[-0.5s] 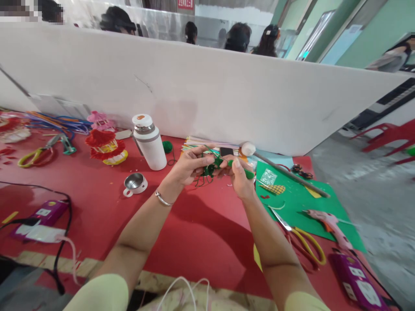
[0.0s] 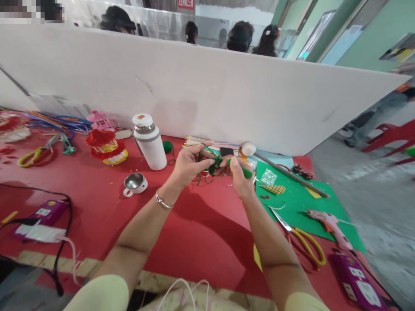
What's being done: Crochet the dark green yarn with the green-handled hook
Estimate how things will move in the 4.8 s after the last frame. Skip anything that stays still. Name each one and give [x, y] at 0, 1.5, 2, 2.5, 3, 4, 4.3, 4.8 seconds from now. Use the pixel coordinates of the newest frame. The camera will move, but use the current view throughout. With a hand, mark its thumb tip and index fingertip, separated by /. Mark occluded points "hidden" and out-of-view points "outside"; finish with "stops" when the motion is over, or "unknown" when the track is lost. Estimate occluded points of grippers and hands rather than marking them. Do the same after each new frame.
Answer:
green-handled crochet hook: [240, 168] [227, 178] [243, 175] [232, 175] [233, 174] [231, 177] [232, 179] [237, 176]
dark green crocheted yarn piece: [213, 166] [208, 171] [210, 177] [212, 164] [209, 166] [201, 178] [199, 176] [196, 178]
left hand: [216, 163]/[213, 144] [215, 164]/[217, 157] [213, 171]/[214, 166] [215, 160]/[214, 160] [214, 161]/[214, 155] [211, 163]/[204, 162] [207, 163]/[202, 161] [205, 166]/[205, 162]
right hand: [233, 158]/[221, 167] [216, 175]/[213, 169] [228, 172]/[218, 180] [220, 168]/[216, 170] [223, 171]/[215, 169] [219, 179]/[216, 167] [218, 179]/[214, 166] [229, 178]/[217, 171]

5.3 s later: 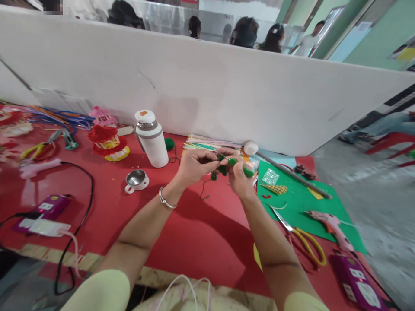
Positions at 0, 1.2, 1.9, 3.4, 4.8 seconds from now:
dark green crocheted yarn piece: [219, 167] [214, 169] [204, 172] [208, 172] [213, 173]
left hand: [222, 161]/[218, 163] [221, 157]/[217, 146] [211, 161]/[216, 148] [216, 162]/[218, 156] [218, 166]/[218, 169]
right hand: [235, 162]/[218, 165] [232, 166]/[218, 165] [229, 173]/[219, 167] [232, 163]/[220, 171] [232, 167]/[226, 175]

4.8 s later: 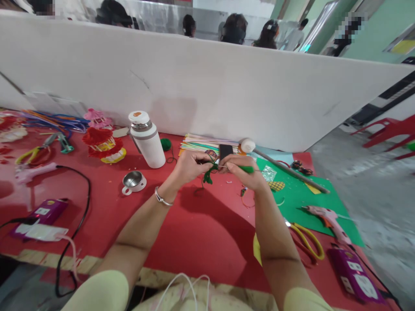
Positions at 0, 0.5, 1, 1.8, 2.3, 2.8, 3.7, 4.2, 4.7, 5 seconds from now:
green-handled crochet hook: [243, 168] [226, 174] [242, 173] [239, 159] [237, 162] [231, 162] [235, 166] [236, 176] [232, 166] [234, 170]
dark green crocheted yarn piece: [209, 172] [205, 166] [209, 178] [212, 160] [211, 162] [206, 159] [200, 168] [193, 172] [206, 165] [207, 172]
left hand: [214, 165]/[214, 167] [212, 161]/[208, 159] [208, 175]/[210, 174] [211, 157]/[213, 156] [216, 156]/[208, 133] [215, 155]/[205, 134] [205, 155]/[208, 143] [199, 162]/[209, 151] [211, 160]/[214, 149] [214, 155]/[214, 147]
right hand: [227, 164]/[222, 173] [216, 169]/[212, 162] [225, 172]/[221, 179] [231, 152]/[221, 157] [230, 155]/[219, 161] [232, 149]/[216, 153] [225, 163]/[214, 163] [222, 174]/[214, 171] [223, 157]/[213, 163] [228, 164]/[216, 163]

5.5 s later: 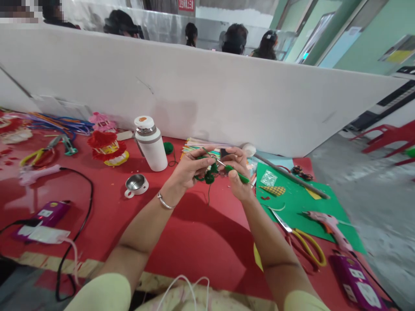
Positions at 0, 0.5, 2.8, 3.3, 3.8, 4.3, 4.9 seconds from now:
green-handled crochet hook: [237, 175] [236, 176] [243, 168] [243, 168] [243, 169] [243, 169] [238, 168]
dark green crocheted yarn piece: [210, 173] [202, 175] [207, 168] [208, 169] [209, 170] stops
left hand: [215, 159]/[215, 149] [210, 162]/[212, 153] [214, 155]/[213, 155] [214, 155]/[213, 155] [215, 154]/[209, 158] [216, 155]/[211, 160] [220, 161]/[219, 159]
right hand: [231, 173]/[218, 170] [225, 177]/[218, 169] [236, 156]/[225, 153] [236, 158]/[227, 158] [235, 158]/[225, 164] [235, 158]/[224, 164] [230, 159]/[218, 160]

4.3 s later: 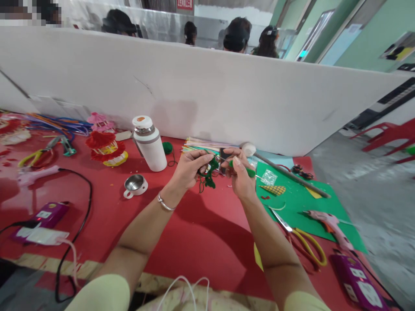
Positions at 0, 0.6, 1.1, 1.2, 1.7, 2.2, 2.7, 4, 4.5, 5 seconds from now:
green-handled crochet hook: [243, 168] [238, 167] [239, 165] [240, 165] [239, 166] [236, 168] [242, 167] [224, 180] [241, 174] [240, 172]
dark green crocheted yarn piece: [209, 171] [209, 172] [212, 165] [211, 166] [211, 166] [209, 169] [208, 178] [206, 174] [207, 187] [213, 181]
left hand: [215, 155]/[210, 160] [219, 160]/[218, 159] [217, 160]/[217, 155] [217, 160]/[216, 155] [215, 162]/[215, 157] [216, 165]/[216, 158] [214, 170]/[216, 170] [206, 169]/[208, 167] [208, 176]/[212, 175] [218, 166]/[216, 163]
right hand: [234, 158]/[224, 164] [229, 159]/[217, 159] [234, 155]/[220, 160] [236, 155]/[223, 162] [233, 155]/[222, 161] [233, 159]/[220, 168] [227, 163]/[220, 171] [214, 177]/[207, 173] [225, 173]/[220, 182] [230, 166]/[218, 170]

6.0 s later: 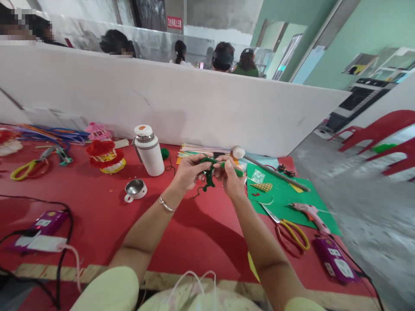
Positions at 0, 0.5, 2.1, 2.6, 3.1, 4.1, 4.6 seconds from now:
green-handled crochet hook: [232, 169] [232, 161] [230, 171] [225, 172] stops
dark green crocheted yarn piece: [208, 175] [213, 171] [208, 165] [211, 166] [204, 171] [204, 178] [206, 171]
left hand: [214, 163]/[212, 156] [214, 163]/[212, 155] [214, 164]/[212, 156] [212, 159]/[210, 156] [208, 163]/[209, 158] [210, 168]/[212, 163] [213, 161]/[208, 146]
right hand: [226, 161]/[217, 161] [222, 155]/[214, 163] [226, 162]/[213, 167] [227, 163]/[217, 158] [225, 170]/[212, 168] [224, 170]/[214, 176] [221, 169]/[212, 168]

